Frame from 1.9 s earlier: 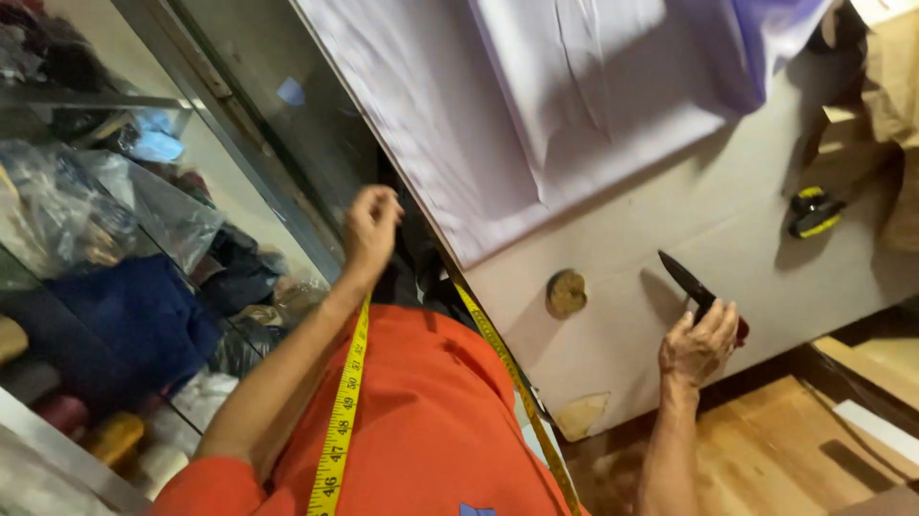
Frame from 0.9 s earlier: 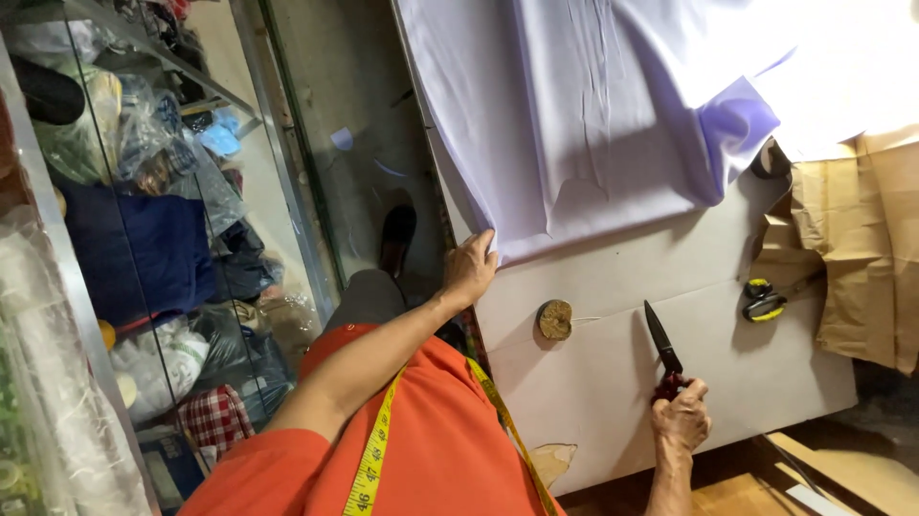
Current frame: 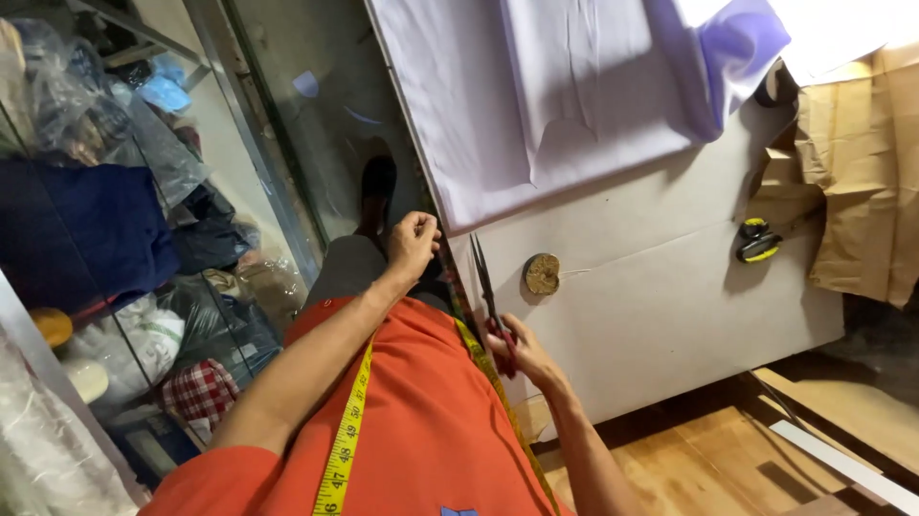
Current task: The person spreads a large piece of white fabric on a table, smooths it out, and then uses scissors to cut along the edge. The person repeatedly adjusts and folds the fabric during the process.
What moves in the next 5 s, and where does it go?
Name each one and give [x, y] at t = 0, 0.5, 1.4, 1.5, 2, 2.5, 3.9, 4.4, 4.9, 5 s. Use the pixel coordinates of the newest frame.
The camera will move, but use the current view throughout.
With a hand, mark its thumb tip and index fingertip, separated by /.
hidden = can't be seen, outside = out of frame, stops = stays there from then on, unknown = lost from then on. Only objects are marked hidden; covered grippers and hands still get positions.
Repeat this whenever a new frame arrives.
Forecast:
red-handled tailor's scissors: [490, 300] [487, 282] [473, 267] [473, 265] [472, 263] [467, 247] [454, 213] [445, 192] [438, 170] [437, 168]
large white fabric sheet: [589, 50] [590, 49] [586, 55] [585, 55] [583, 48] [585, 38] [581, 11] [583, 11] [586, 3] [585, 2]
left hand: [432, 219]/[435, 222] [455, 198]/[452, 219] [451, 230]/[452, 230] [451, 231]/[453, 229] [453, 226]/[452, 228] [451, 233]/[451, 229] [447, 233]/[450, 230] [451, 233]/[450, 232] [440, 241]/[447, 233] [441, 239]/[447, 231]
right hand: [485, 337]/[488, 330] [482, 324]/[484, 315] [466, 305]/[470, 290] [465, 303]/[470, 288] [465, 302]/[469, 292] [458, 284]/[463, 277] [447, 250]/[454, 246] [434, 229]/[446, 227] [428, 206]/[444, 209] [426, 208]/[443, 209]

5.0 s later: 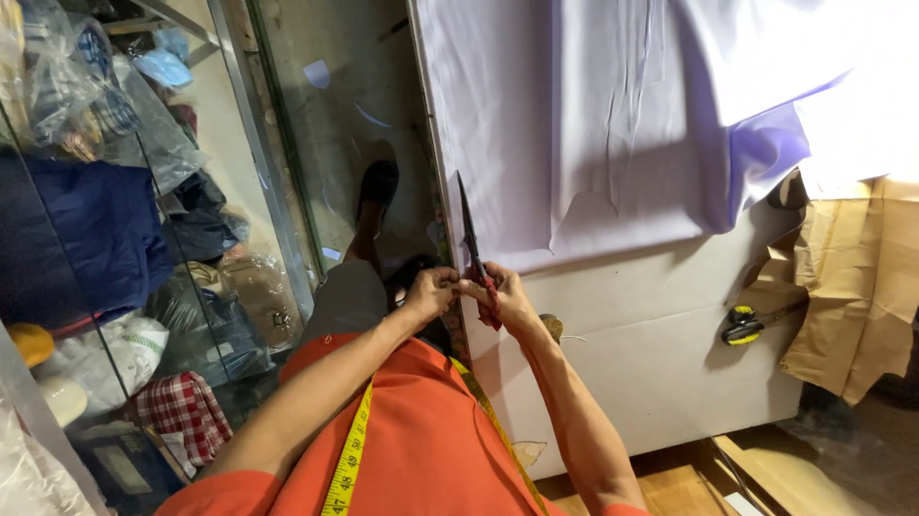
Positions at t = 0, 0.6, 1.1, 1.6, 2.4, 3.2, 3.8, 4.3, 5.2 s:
red-handled tailor's scissors: [472, 244] [470, 225] [465, 208] [463, 186] [459, 162] [454, 119] [450, 95] [445, 67] [434, 31]
large white fabric sheet: [635, 95] [637, 81] [643, 64] [654, 34] [649, 36] [651, 32] [651, 20] [649, 13] outside
narrow white fabric strip: hidden hidden hidden [464, 263] [462, 250] [462, 229] [460, 219] [458, 208] [453, 185]
left hand: [454, 291]/[460, 284] [462, 289]/[462, 284] [462, 287]/[464, 285] [469, 285]/[465, 285] stops
right hand: [456, 283]/[472, 284] [458, 264]/[466, 262] [453, 246]/[461, 244] [450, 223]/[460, 225] [446, 196]/[454, 199] [443, 156]/[451, 164] [438, 132]/[447, 142] [433, 102]/[443, 117] [423, 69]/[447, 88]

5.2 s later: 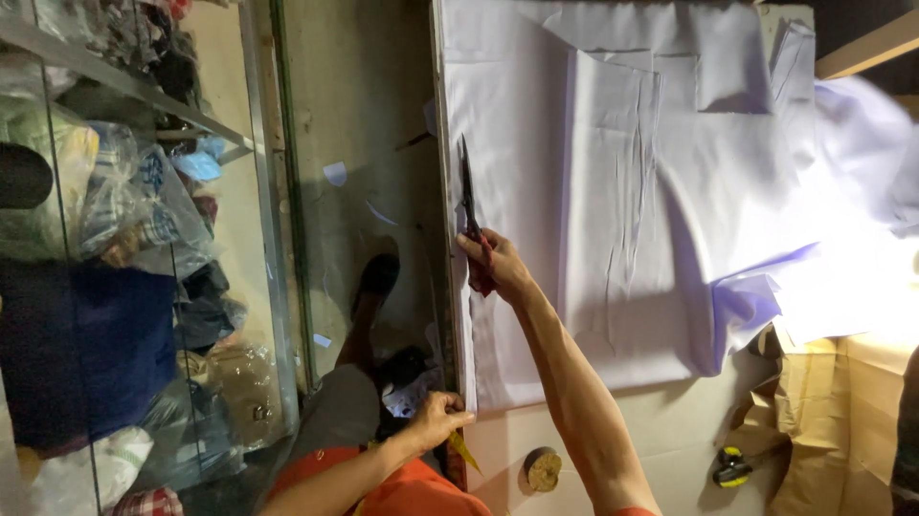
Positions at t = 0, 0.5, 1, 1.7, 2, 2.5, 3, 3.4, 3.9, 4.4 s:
red-handled tailor's scissors: [470, 208] [466, 189] [466, 175] [465, 145] [462, 137] [458, 120] [472, 107] [477, 91] [448, 238] [612, 487]
narrow white fabric strip: [464, 315] [461, 299] [462, 288] [461, 274] [460, 266] [459, 252] [462, 234] [461, 233] [457, 273] [430, 414]
left hand: [473, 418]/[463, 420] [473, 418]/[464, 420] [474, 417]/[469, 417] [472, 417]/[471, 417] [471, 416]/[468, 416] [470, 417]/[468, 416] [471, 420]/[460, 421] [472, 422]/[462, 422] [429, 428]/[420, 434] [431, 450]/[429, 438]
right hand: [457, 237]/[475, 252] [452, 219]/[469, 233] [449, 199]/[468, 213] [448, 165]/[470, 188] [445, 160]/[465, 175] [441, 144]/[466, 162] [462, 135]/[492, 147] [469, 120]/[495, 128] [453, 261]/[461, 261] [576, 501]/[599, 508]

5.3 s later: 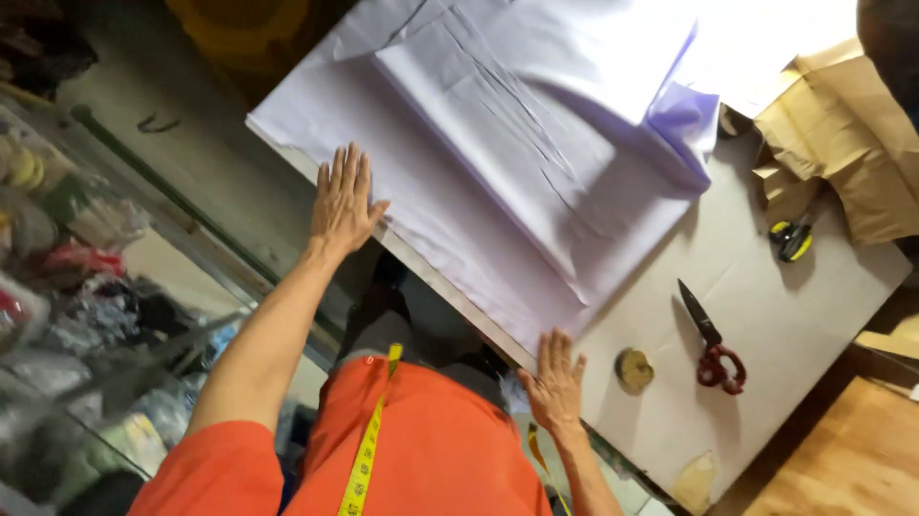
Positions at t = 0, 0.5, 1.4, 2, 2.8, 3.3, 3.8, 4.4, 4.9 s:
white cut garment panel: [495, 151] [495, 151] [501, 160] [497, 173] [563, 98] [536, 141] [499, 178] [482, 187] [487, 190]
left hand: [387, 210]/[363, 165] [351, 182]/[344, 147] [478, 99]/[486, 90] [502, 143]/[511, 148] outside [408, 65]/[403, 74] [359, 193]/[371, 189] [342, 171]/[322, 152] [326, 171]/[316, 153]
right hand: [520, 377]/[546, 339] [538, 351]/[568, 329] [588, 237]/[604, 228] [589, 242]/[593, 246] [725, 172]/[718, 175] [633, 297]/[635, 293] [531, 333]/[534, 324] [527, 338]/[541, 345] [519, 335]/[533, 337]

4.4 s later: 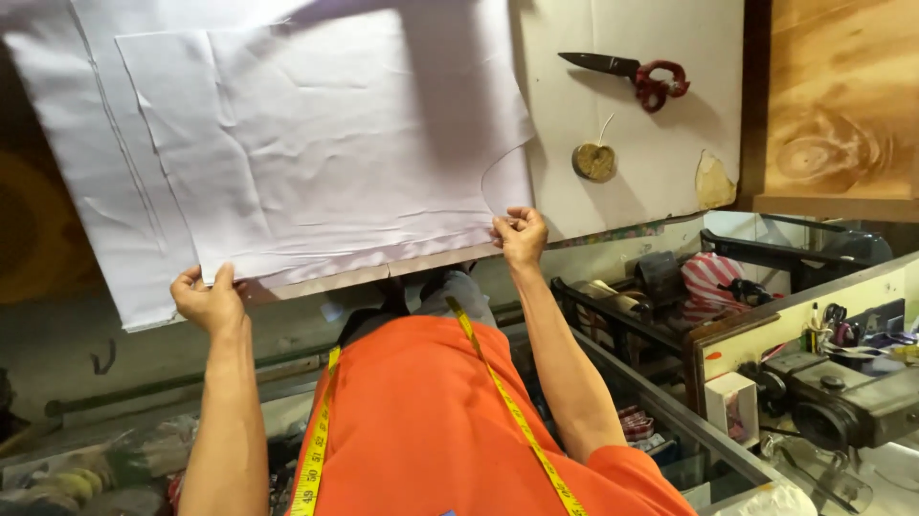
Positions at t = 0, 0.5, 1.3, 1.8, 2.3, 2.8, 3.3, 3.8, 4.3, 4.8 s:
white cut garment panel: [337, 143] [344, 141] [343, 153] [338, 162] [338, 163] [336, 161] [333, 161] [328, 158] [316, 154] [339, 140]
left hand: [229, 260]/[197, 266] [220, 272]/[195, 269] [211, 273]/[195, 270] [215, 277]/[197, 278] [214, 279]/[199, 282] [323, 264]/[324, 259] [399, 253]/[396, 259] [398, 252]/[397, 259] [399, 257]/[399, 262] [328, 248]/[301, 219]
right hand: [496, 218]/[511, 211] [488, 223]/[499, 213] [487, 231]/[495, 219] [484, 233]/[492, 224] [482, 233]/[489, 226] [495, 238]/[502, 223] [495, 240]/[502, 225] [494, 239]/[502, 226] [495, 239]/[503, 225] [438, 224]/[459, 177]

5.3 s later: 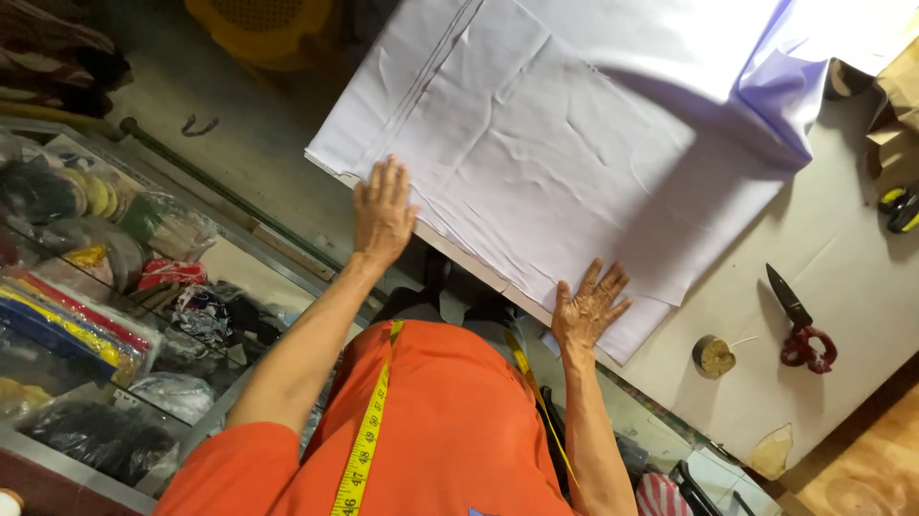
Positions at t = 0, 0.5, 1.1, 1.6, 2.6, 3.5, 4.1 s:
left hand: [416, 205]/[406, 168] [392, 189]/[370, 182] [382, 183]/[373, 184] [376, 177]/[369, 182] [382, 188]/[379, 169] [453, 206]/[442, 159] [382, 141]/[373, 105]
right hand: [560, 280]/[600, 258] [559, 280]/[600, 258] [559, 281]/[601, 259] [558, 274]/[600, 252] [562, 283]/[605, 263] [617, 297]/[663, 283] [625, 303]/[669, 293]

